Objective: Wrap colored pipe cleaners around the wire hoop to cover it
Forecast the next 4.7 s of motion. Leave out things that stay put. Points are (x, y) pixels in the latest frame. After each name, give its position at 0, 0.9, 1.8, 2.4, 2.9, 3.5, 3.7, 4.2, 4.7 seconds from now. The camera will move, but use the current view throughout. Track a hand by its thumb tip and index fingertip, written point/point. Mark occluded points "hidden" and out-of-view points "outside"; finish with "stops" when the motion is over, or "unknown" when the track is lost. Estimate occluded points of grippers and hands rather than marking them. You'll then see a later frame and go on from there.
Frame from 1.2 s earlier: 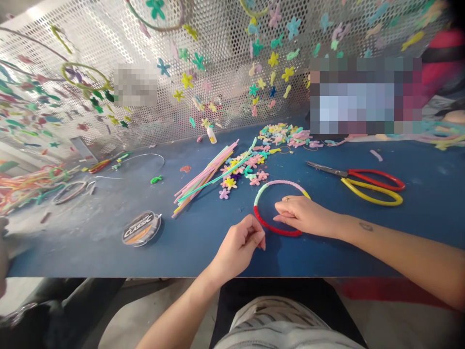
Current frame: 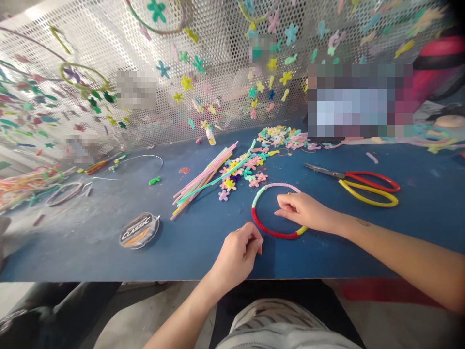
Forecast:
clear fishing line strand: (267, 227) (262, 233) (259, 226) (261, 215) (269, 213) (265, 204) (261, 205) stops
left hand: (259, 240)/(260, 249) (260, 245)/(261, 252) (254, 226)/(254, 231) (258, 213)/(254, 212) (276, 214)/(270, 215) (268, 204)/(265, 208) (267, 207)/(266, 211) stops
right hand: (277, 213)/(293, 211) (267, 216)/(273, 219) (265, 226)/(266, 229) (267, 217)/(267, 220) (271, 209)/(269, 213) (269, 202)/(270, 205) (265, 202)/(264, 207) (264, 204)/(265, 209) (267, 200)/(264, 203)

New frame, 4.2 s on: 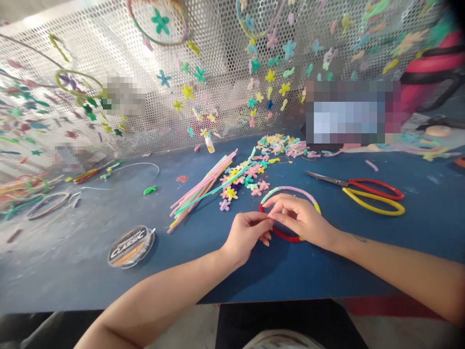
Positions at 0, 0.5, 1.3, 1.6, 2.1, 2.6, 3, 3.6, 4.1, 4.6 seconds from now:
left hand: (276, 220)/(278, 223) (275, 220)/(276, 222) (272, 219)/(272, 222) (273, 222)/(272, 227) (273, 227)/(270, 230) (268, 223)/(270, 226) (263, 222)/(269, 224) (269, 235)/(277, 233) (268, 237)/(274, 235) (262, 224)/(266, 229)
right hand: (275, 215)/(274, 221) (278, 211)/(273, 214) (279, 219)/(281, 227) (276, 229)/(278, 237) (271, 228)/(269, 228) (270, 225)/(270, 226) (269, 223)/(269, 225) (268, 213)/(267, 224) (268, 216)/(271, 222) (277, 197)/(279, 209)

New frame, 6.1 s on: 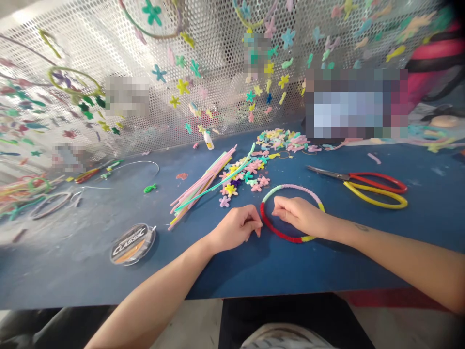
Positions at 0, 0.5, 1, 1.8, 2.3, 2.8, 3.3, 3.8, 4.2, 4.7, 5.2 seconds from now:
multicolored pipe-cleaner-wrapped hoop: (293, 213) (294, 214) (297, 217) (295, 222) (298, 224) (297, 228) (298, 230) (297, 229) stops
red and yellow handled scissors: (360, 183) (360, 183) (360, 183) (360, 183) (360, 183) (360, 183) (361, 185) (384, 221) (349, 236) (329, 234) (343, 239)
clear fishing line strand: (267, 219) (267, 221) (269, 218) (277, 218) (282, 219) (275, 225) (273, 221) (269, 220) stops
left hand: (260, 224)/(258, 228) (257, 227)/(258, 232) (266, 219)/(261, 224) (279, 227)/(276, 229) (280, 224)/(276, 226) (281, 228)/(276, 226) (276, 223)/(272, 221) (271, 221)/(268, 217) (270, 222)/(267, 219) (270, 222)/(267, 220) (267, 220)/(265, 217)
right hand: (274, 211)/(283, 217) (275, 213)/(284, 219) (275, 207)/(286, 214) (279, 206)/(285, 213) (289, 202)/(293, 211) (321, 181)/(313, 190) (389, 199)/(391, 195) (402, 256)/(403, 225) (366, 269)/(369, 239) (335, 256)/(357, 242) (352, 255)/(371, 243)

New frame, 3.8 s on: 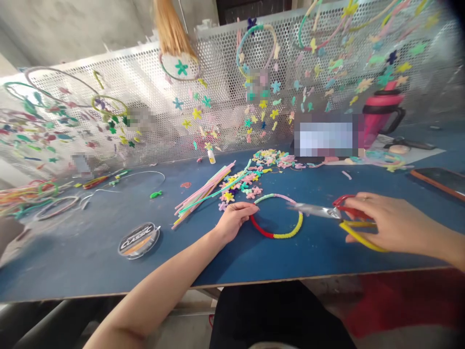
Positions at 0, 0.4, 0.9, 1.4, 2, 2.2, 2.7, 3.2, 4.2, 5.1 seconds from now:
multicolored pipe-cleaner-wrapped hoop: (276, 215) (276, 216) (275, 216) (274, 216) (275, 215) (276, 216) (273, 216) (276, 217) (269, 211) (260, 210)
red and yellow handled scissors: (344, 218) (318, 227) (303, 224) (311, 226) (342, 200) (349, 203) stops
clear fishing line strand: (257, 209) (256, 210) (256, 211) (255, 209) (257, 209) (258, 210) (253, 208) (252, 200) (243, 166) (228, 182)
left hand: (258, 209)/(257, 208) (258, 210)/(256, 209) (257, 210)/(255, 210) (255, 208)/(254, 209) (257, 209)/(255, 209) (258, 211)/(256, 210) (254, 209)/(255, 209) (249, 200)/(254, 208) (234, 130)/(245, 144) (197, 157)/(207, 159)
right hand: (346, 233)/(348, 214) (319, 239)/(326, 223) (301, 232)/(318, 226) (313, 232)/(328, 227) (328, 197)/(330, 197) (275, 206)/(272, 207) (311, 246)/(323, 248) (326, 263)/(350, 268) (286, 210)/(282, 211) (246, 189)/(246, 201)

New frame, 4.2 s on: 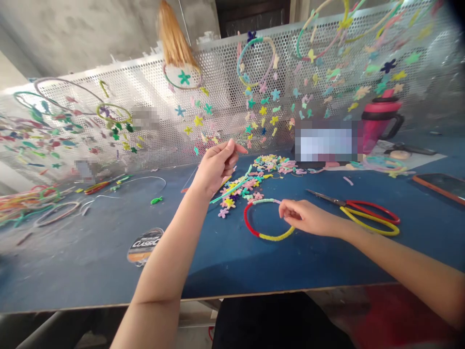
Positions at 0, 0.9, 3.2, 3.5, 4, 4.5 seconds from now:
multicolored pipe-cleaner-wrapped hoop: (271, 219) (262, 218) (282, 230) stops
clear fishing line strand: (244, 174) (229, 189) (240, 200) (240, 193) (173, 240) (226, 181)
left hand: (235, 139)/(246, 153) (198, 164)/(208, 167) unknown
right hand: (288, 218)/(284, 218) (247, 197)/(247, 208) (259, 198)/(258, 212) (246, 178)/(244, 193) (242, 162)/(240, 173) (232, 172)/(231, 186)

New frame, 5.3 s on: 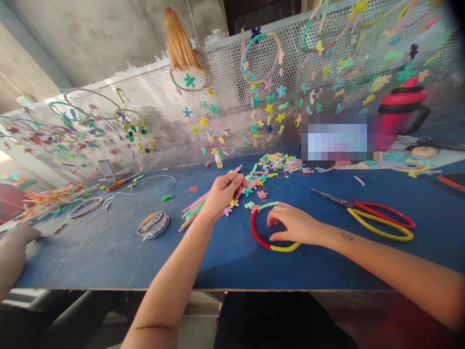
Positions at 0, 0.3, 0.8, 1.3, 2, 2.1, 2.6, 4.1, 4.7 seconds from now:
multicolored pipe-cleaner-wrapped hoop: (278, 226) (278, 226) (272, 222) (265, 223) stops
clear fishing line strand: (247, 189) (257, 188) (258, 193) (253, 194) (250, 197) (250, 197) (249, 197) (261, 168) (270, 156)
left hand: (246, 177)/(247, 189) (258, 179)/(254, 190) (263, 186)/(258, 194) (255, 188)/(252, 196) (254, 186)/(249, 194) (254, 186)/(249, 194) (255, 186)/(248, 194) (251, 166)/(254, 171) (264, 150)/(268, 158)
right hand: (273, 237)/(274, 229) (272, 221)/(274, 226) (263, 228)/(265, 224) (256, 217)/(258, 215) (248, 212)/(252, 216) (247, 212)/(252, 216) (245, 215)/(249, 219) (269, 166)/(272, 169) (271, 165)/(274, 168)

